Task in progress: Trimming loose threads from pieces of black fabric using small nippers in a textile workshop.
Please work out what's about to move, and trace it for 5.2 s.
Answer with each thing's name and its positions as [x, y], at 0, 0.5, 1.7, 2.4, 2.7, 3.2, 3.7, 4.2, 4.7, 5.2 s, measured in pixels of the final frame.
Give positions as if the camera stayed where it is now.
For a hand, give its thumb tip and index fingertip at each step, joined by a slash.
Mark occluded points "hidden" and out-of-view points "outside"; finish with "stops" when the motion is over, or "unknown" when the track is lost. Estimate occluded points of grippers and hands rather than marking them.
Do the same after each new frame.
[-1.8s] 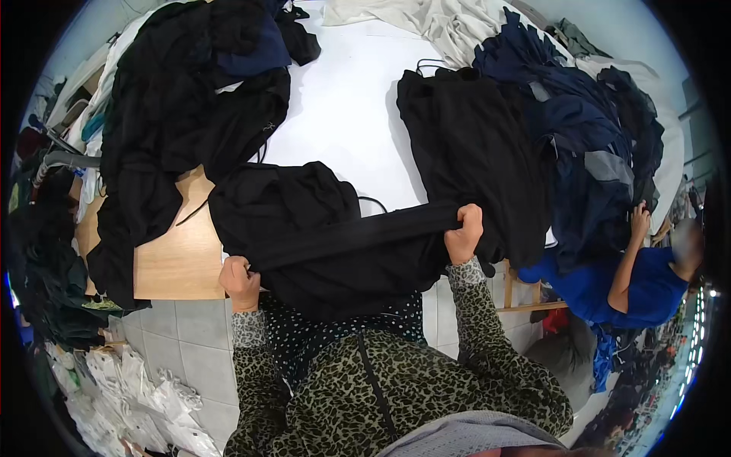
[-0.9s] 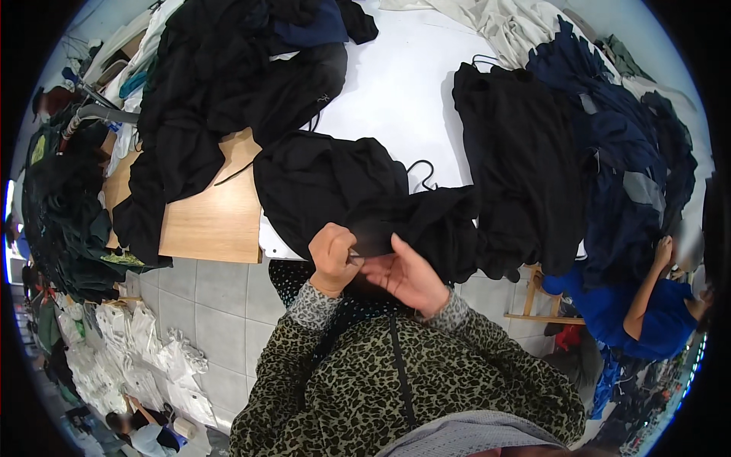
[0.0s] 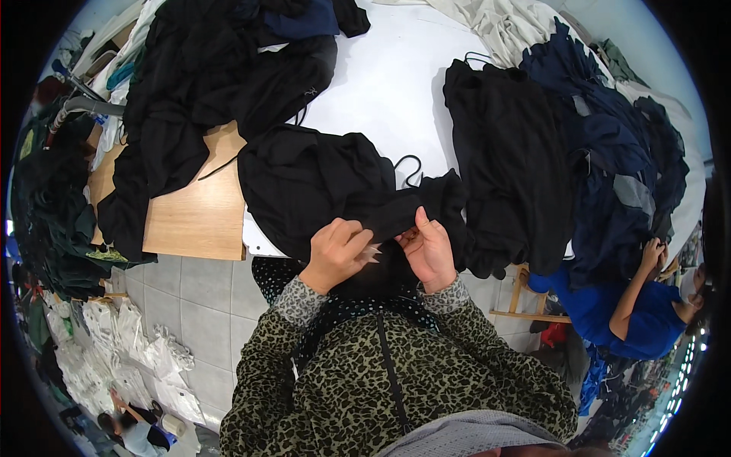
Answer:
small red-handled thread nippers: [372, 251] [376, 228] hidden [366, 231] [371, 226] [369, 231] [383, 234] [388, 246] [375, 236] [381, 239]
left hand: [369, 243]/[370, 234] [396, 242]/[383, 206] [380, 246]/[375, 247] [384, 243]/[379, 244] [384, 240]/[373, 239] [388, 244]/[388, 227] [388, 228]/[385, 223] [382, 241]/[384, 234] [389, 228]/[387, 225] [389, 239]/[390, 223]
right hand: [424, 207]/[406, 215] [425, 215]/[407, 220] [389, 244]/[388, 219] [395, 238]/[399, 229] [391, 232]/[392, 219] [395, 235]/[399, 226] [391, 243]/[395, 232] [395, 243]/[397, 232] [393, 238]/[397, 227] [396, 236]/[402, 226]

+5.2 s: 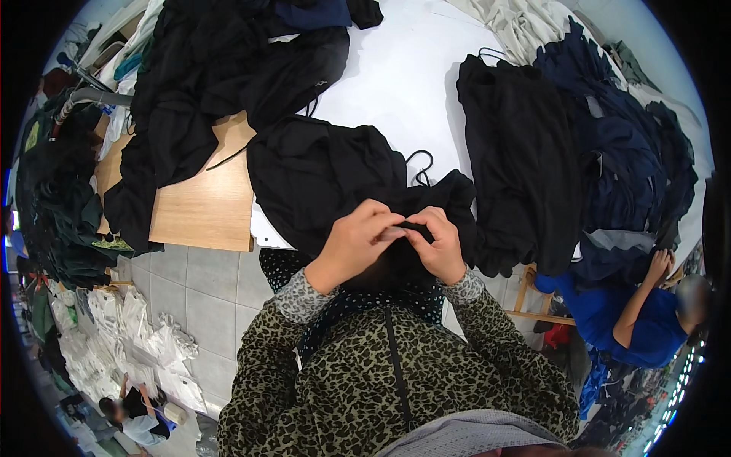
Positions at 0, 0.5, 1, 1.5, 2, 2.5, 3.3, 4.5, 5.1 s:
small red-handled thread nippers: [389, 234] [357, 207] [387, 233] [391, 235] [372, 225] [376, 231] [387, 235] stops
left hand: [398, 234]/[399, 218] [376, 220]/[364, 192] [391, 245]/[380, 224] [395, 247]/[386, 229] [381, 241]/[365, 213] [386, 242]/[382, 219] [394, 252]/[396, 226] stops

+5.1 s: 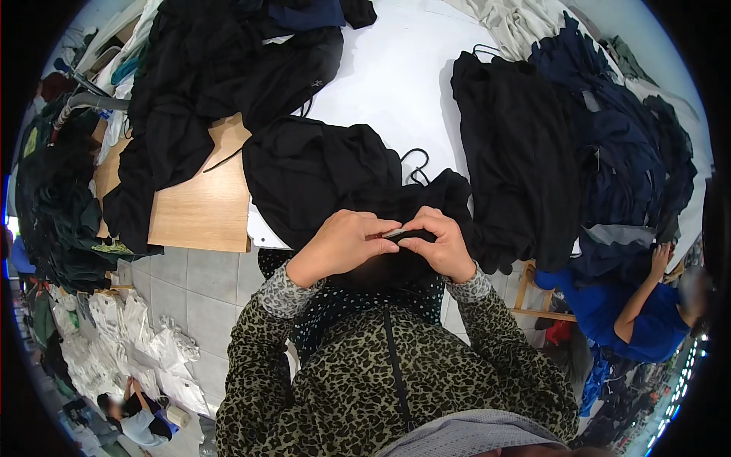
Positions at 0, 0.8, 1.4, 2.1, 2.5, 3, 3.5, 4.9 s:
small red-handled thread nippers: [389, 233] [373, 225] [374, 227] [373, 227] [387, 231] [377, 209] [383, 222] [376, 200]
left hand: [394, 249]/[397, 223] [388, 243]/[387, 216] [393, 247]/[393, 225] [395, 241]/[396, 221] [403, 234]/[402, 217] [398, 212]/[396, 221] [405, 221]/[402, 214] [399, 206]/[396, 214]
right hand: [403, 244]/[406, 230] [400, 250]/[401, 211] [404, 240]/[410, 226] [402, 239]/[408, 223] [402, 237]/[409, 225] [410, 227]/[415, 210] [405, 230]/[414, 218] [404, 232]/[418, 219]

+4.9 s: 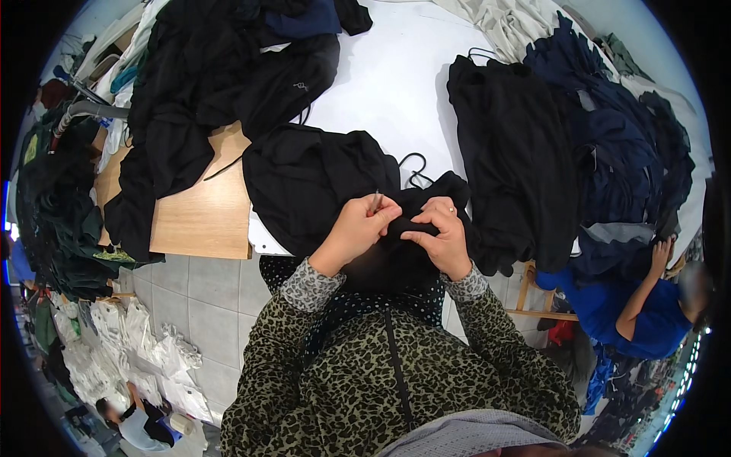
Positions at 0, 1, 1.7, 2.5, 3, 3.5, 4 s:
small red-handled thread nippers: [375, 206] [371, 219] [376, 233] [390, 228] [366, 215] [386, 226] [393, 227]
left hand: [397, 210]/[395, 219] [391, 217]/[390, 212] [399, 241]/[399, 223] [401, 227]/[399, 220] [380, 234]/[380, 203] [395, 237]/[380, 217] [398, 237]/[383, 220]
right hand: [403, 236]/[417, 224] [398, 235]/[410, 226] [401, 234]/[405, 230] [398, 234]/[403, 223] stops

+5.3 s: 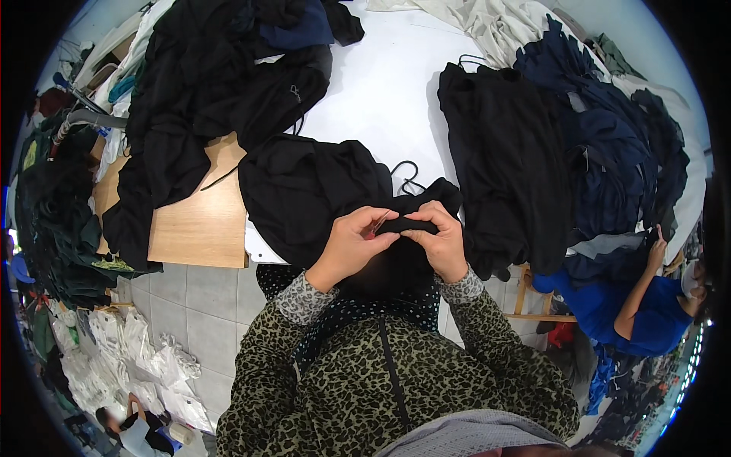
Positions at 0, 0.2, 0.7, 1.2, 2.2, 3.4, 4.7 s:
small red-handled thread nippers: [375, 226] [371, 227] [368, 214] [381, 212] [386, 209] [375, 207] [381, 228]
left hand: [395, 236]/[394, 217] [395, 235]/[393, 221] [394, 224]/[389, 220] [391, 213]/[391, 211] [396, 220]/[396, 219] [389, 211]/[388, 203] [386, 242]/[382, 214]

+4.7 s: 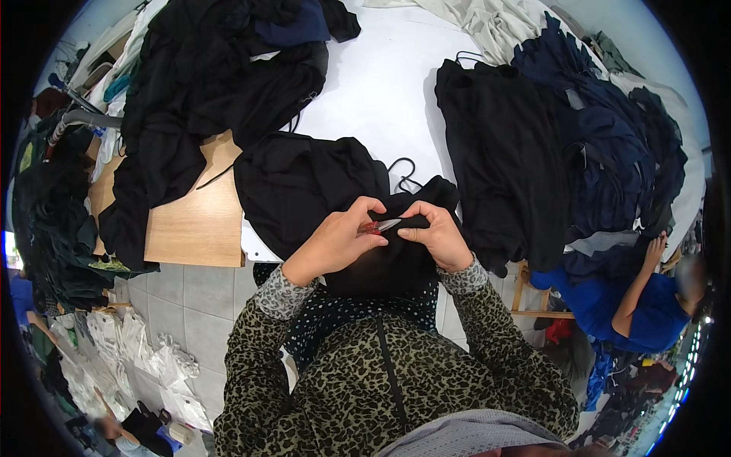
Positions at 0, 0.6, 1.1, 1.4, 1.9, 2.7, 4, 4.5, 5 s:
small red-handled thread nippers: [378, 226] [380, 226] [369, 218] [361, 216] [349, 213] [356, 221] [368, 226] [369, 221] [376, 229]
left hand: [383, 241]/[378, 212] [383, 241]/[381, 209] [395, 240]/[388, 192] [387, 239]/[382, 203] [376, 239]/[373, 205] [377, 234]/[381, 214] [390, 235]/[388, 227] [389, 239]/[391, 231] [389, 232]/[387, 223]
right hand: [397, 232]/[402, 222] [395, 233]/[400, 225] [405, 228]/[408, 213] [411, 226]/[419, 198] [416, 229]/[411, 200] [391, 242]/[391, 212] [403, 238]/[399, 221] [399, 238]/[403, 230] [397, 241]/[401, 230]

